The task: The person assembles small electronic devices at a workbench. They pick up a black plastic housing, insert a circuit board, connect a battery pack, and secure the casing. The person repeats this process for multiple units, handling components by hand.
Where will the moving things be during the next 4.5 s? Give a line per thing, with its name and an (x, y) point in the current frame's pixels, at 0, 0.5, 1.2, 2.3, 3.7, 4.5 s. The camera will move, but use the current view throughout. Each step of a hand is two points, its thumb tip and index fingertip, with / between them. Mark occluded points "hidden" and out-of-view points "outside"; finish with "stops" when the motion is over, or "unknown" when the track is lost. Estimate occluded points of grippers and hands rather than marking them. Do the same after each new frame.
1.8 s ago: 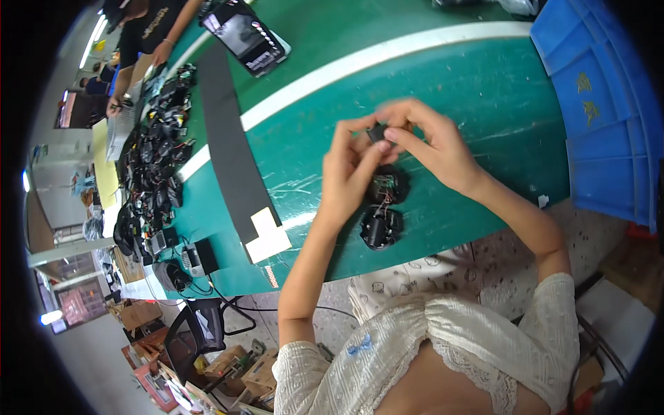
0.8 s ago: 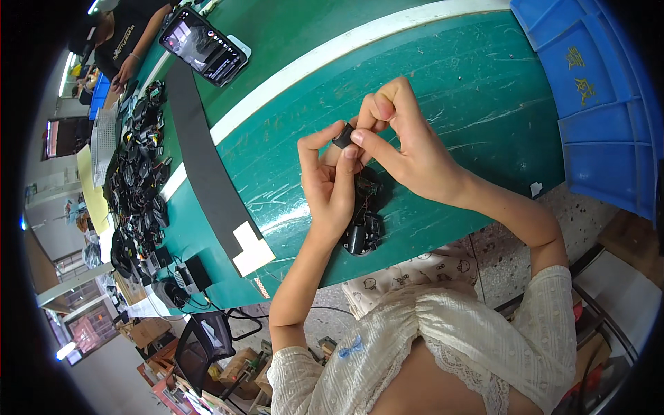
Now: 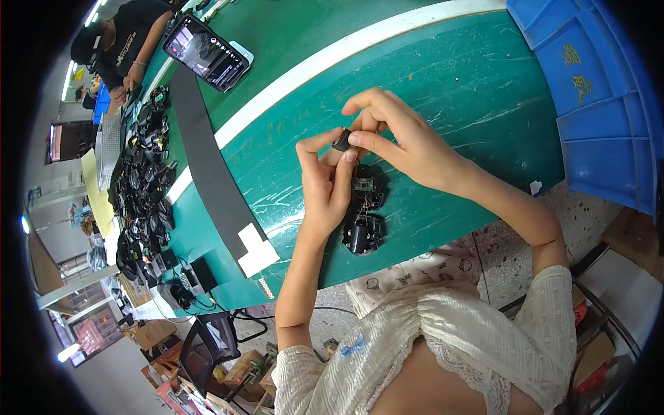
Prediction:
black plastic housing with wired battery: (366, 190) (359, 191) (361, 194) (353, 177) (316, 141) (316, 147)
left hand: (351, 152)/(333, 129) (346, 149)/(336, 134) (350, 149)/(340, 138) (329, 136)/(325, 121) (309, 139)/(295, 113) (311, 144)/(291, 127)
right hand: (357, 140)/(356, 122) (357, 143)/(354, 130) (360, 146)/(356, 136) (370, 111)/(363, 106) (373, 120)/(360, 107) (364, 158)/(353, 142)

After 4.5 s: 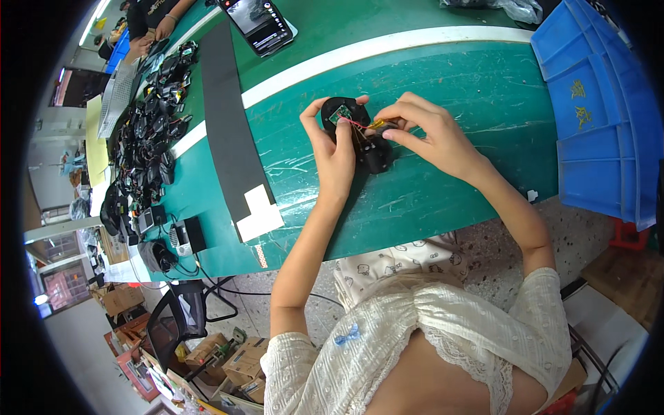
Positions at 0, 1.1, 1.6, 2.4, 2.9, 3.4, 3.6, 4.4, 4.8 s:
black plastic housing with wired battery: (350, 118) (367, 123) (369, 124) (373, 125) (370, 124) (367, 120) (368, 120) (377, 124) (376, 120)
left hand: (345, 115)/(329, 96) (381, 131)/(357, 98) (378, 133)/(360, 102) (378, 137)/(363, 102) (379, 136)/(365, 101) (375, 126)/(358, 95) (376, 125)/(366, 98) (381, 132)/(376, 105) (390, 128)/(379, 101)
right hand: (391, 136)/(384, 120) (389, 121)/(390, 110) (388, 123)/(392, 114) (387, 121)/(391, 115) (385, 125)/(389, 116) (382, 121)/(388, 109) (384, 120)/(390, 110) (390, 123)/(393, 117) (388, 114)/(382, 92)

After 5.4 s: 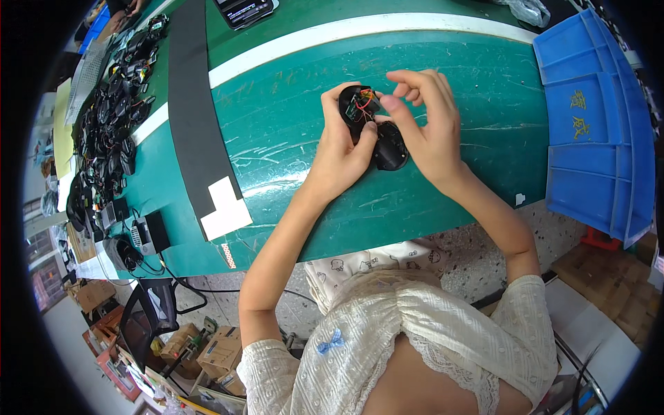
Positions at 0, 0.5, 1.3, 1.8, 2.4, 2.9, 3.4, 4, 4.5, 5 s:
black plastic housing with wired battery: (360, 108) (363, 110) (361, 111) (359, 110) (359, 113) (353, 108) (354, 112) (349, 110) (325, 112) (556, 201)
left hand: (373, 122)/(357, 85) (374, 127)/(355, 90) (383, 125)/(355, 88) (380, 125)/(358, 89) (381, 131)/(362, 91) (367, 123)/(349, 87) (369, 136)/(356, 89) (361, 106)/(347, 86) (308, 89)/(306, 72) (515, 241)/(530, 142)
right hand: (380, 102)/(394, 83) (379, 108)/(384, 99) (372, 122)/(378, 108) (373, 124)/(378, 108) (379, 131)/(374, 108) (374, 117)/(378, 95) (373, 112)/(378, 106) (389, 92)/(384, 89) (359, 143)/(359, 105) (572, 220)/(566, 183)

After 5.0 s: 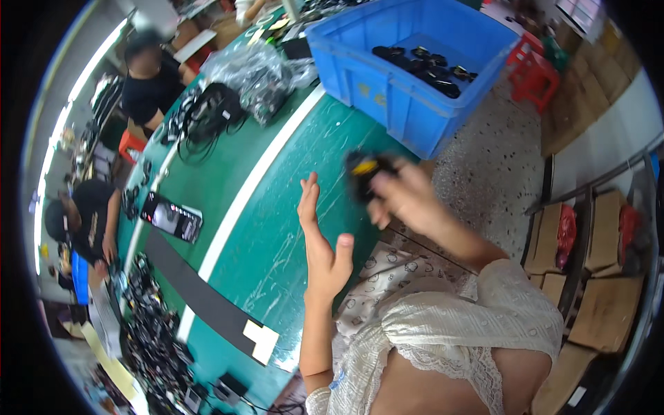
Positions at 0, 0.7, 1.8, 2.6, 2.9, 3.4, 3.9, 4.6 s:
black plastic housing with wired battery: hidden hidden (175, 321) (190, 298) (244, 258) (247, 235) (248, 224) (253, 242)
left hand: (346, 227)/(306, 188) (327, 210)/(313, 196) (181, 332)/(167, 315) (162, 288)/(184, 282) (223, 248)/(235, 253) (227, 241)/(229, 234) (219, 253)/(223, 244) (243, 249)/(246, 239)
right hand: (381, 172)/(370, 158) (398, 5)/outside (185, 206)/(190, 213) (189, 219)/(186, 206) (247, 266)/(237, 249) (247, 230)/(241, 226) (248, 212)/(241, 207) (248, 224)/(240, 222)

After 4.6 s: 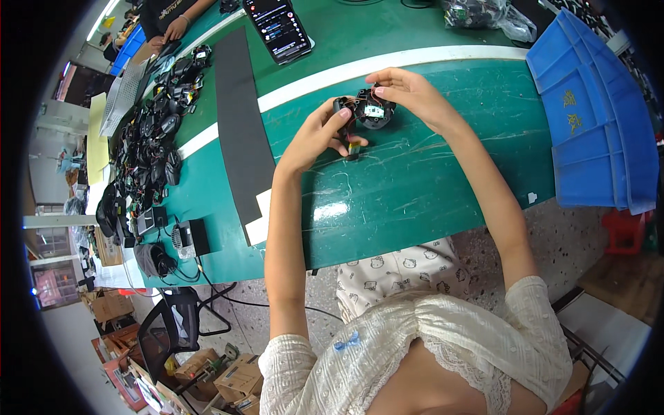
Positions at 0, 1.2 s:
left hand: (350, 109)/(356, 102) (338, 100)/(348, 97)
right hand: (376, 90)/(366, 81) (371, 104)/(368, 94)

